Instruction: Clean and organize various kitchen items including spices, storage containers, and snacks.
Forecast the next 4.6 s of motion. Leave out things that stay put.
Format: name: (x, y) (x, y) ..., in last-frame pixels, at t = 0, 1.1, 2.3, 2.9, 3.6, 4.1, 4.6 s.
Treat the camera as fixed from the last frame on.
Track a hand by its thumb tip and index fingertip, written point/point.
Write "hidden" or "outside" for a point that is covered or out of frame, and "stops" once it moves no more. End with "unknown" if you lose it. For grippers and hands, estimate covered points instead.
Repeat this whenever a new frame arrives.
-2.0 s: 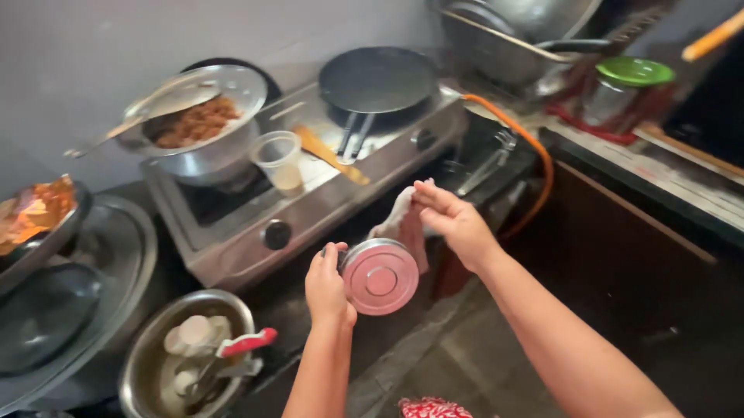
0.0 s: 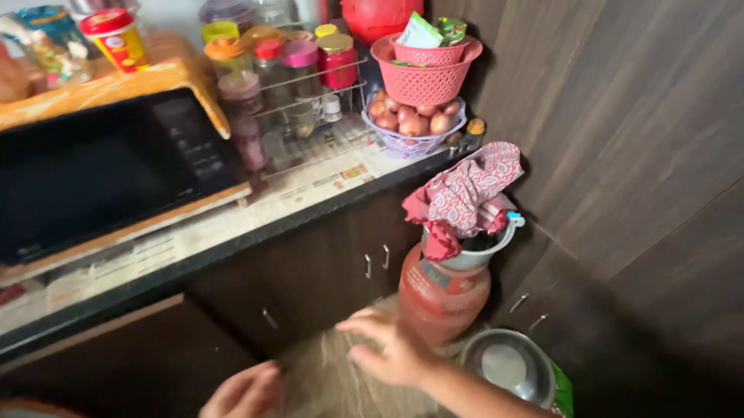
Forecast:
pink paisley cloth: (465, 195) (465, 195) (444, 172) (462, 265) (580, 312) outside outside
left hand: (267, 376)/(268, 371) (317, 250)/(319, 247) (387, 82)/(390, 75) (460, 378)/(468, 343) (410, 362)/(427, 362) (415, 382)/(474, 402) outside
right hand: (353, 351)/(344, 330) (476, 84)/(480, 78) (510, 135)/(497, 114) (505, 186)/(487, 184) outside/(711, 287) (649, 395)/(633, 385) outside

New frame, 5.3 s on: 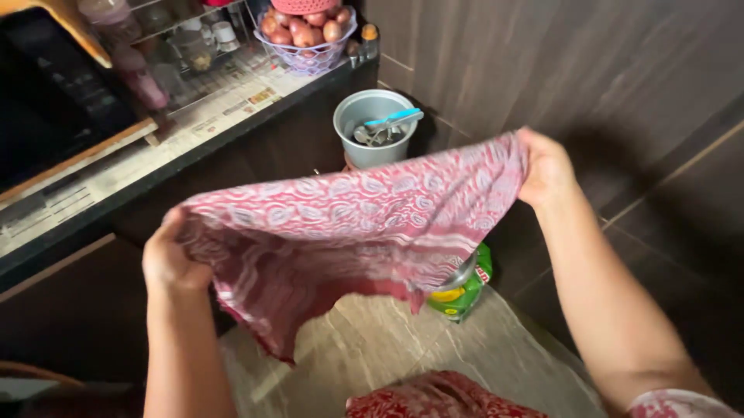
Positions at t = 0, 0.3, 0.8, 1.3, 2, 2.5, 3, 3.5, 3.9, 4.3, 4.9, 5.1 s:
pink paisley cloth: (349, 232) (311, 239) (301, 287) (350, 256) (373, 249) (338, 270) (382, 213) (479, 290) (718, 377) outside outside outside
left hand: (195, 206)/(208, 202) (150, 225)/(155, 225) (78, 331)/(93, 314) (314, 228)/(309, 221) (309, 216)/(312, 207) (308, 189)/(300, 180) (345, 200)/(350, 192) (370, 228)/(407, 213) (548, 244)/(570, 235) outside outside outside
right hand: (517, 131)/(497, 136) (488, 149)/(480, 150) (553, 185)/(529, 183) (350, 209)/(349, 187) (435, 211)/(448, 167) (403, 238)/(354, 224) (394, 184)/(382, 160) (646, 414)/(653, 415) outside outside unknown

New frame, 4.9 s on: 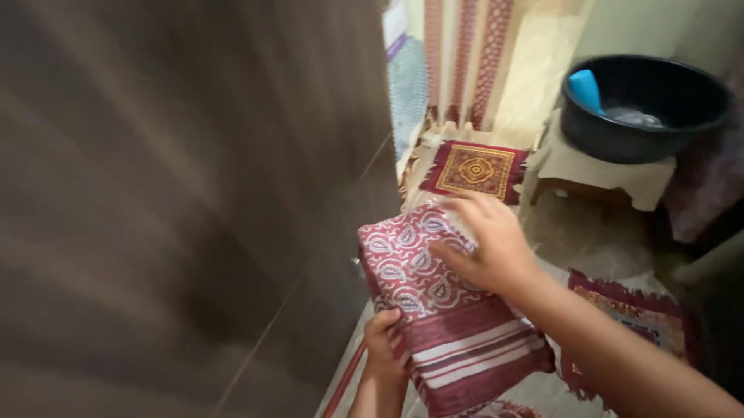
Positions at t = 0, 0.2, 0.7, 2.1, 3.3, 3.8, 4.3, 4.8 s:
pink paisley cloth: (448, 308) (472, 248) (575, 147) outside (398, 21) outside stops
left hand: (395, 310)/(413, 296) (413, 276)/(431, 263) (463, 202)/(458, 190) (319, 44)/(312, 35) (364, 19)/outside (369, 28)/(343, 4) (369, 23)/(341, 2) (425, 43)/(404, 33)
right hand: (437, 249)/(444, 210) (495, 255)/(489, 250) (542, 228)/(517, 208) (436, 37)/(421, 44) (337, 53)/(328, 45) outside outside outside

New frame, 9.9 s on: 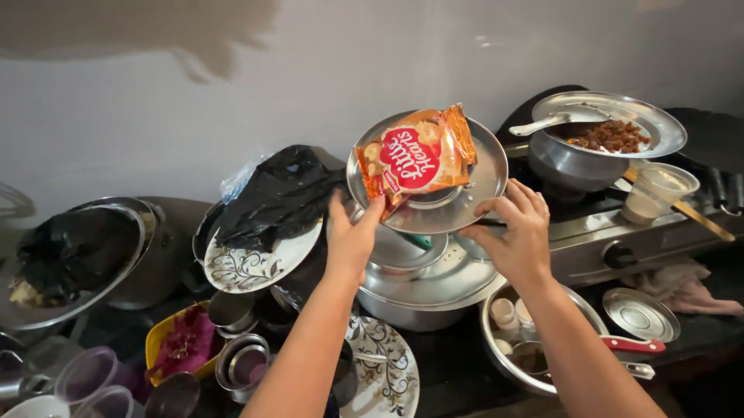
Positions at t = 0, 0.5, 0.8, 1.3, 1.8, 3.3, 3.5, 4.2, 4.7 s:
round steel plate: (428, 174) (400, 194) (434, 170) (443, 179) (425, 195) stops
orange and silver biscuit packet: (415, 157) (388, 154) (315, 145) (287, 205) (330, 226) (226, 317) (229, 313) (283, 398) outside
left hand: (378, 200)/(345, 189) (372, 193)/(359, 156) (309, 164)/(318, 153) (270, 218)/(279, 203) (304, 239)/(330, 229) (189, 324)/(227, 315) (219, 337)/(237, 329) (263, 362)/(277, 355) (284, 394)/(300, 378)
right hand: (460, 233)/(481, 213) (426, 247)/(445, 221) (460, 209)/(480, 189) (462, 214)/(486, 200) (417, 235)/(427, 197) (276, 400)/(280, 398) (270, 412)/(274, 408) (335, 343)/(328, 330) (390, 368)/(387, 368)

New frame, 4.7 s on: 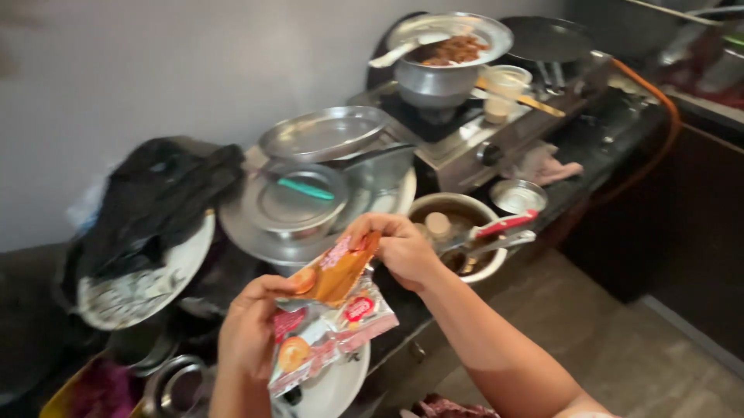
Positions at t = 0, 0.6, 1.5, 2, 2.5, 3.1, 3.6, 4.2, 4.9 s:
orange and silver biscuit packet: (328, 313) (327, 324) outside outside outside outside outside outside outside
left hand: (280, 302)/(290, 285) (278, 297)/(284, 290) (531, 366)/(546, 359) outside outside outside outside outside outside
right hand: (358, 247)/(355, 246) (355, 296)/(346, 283) (622, 417)/(610, 408) outside outside outside outside outside outside

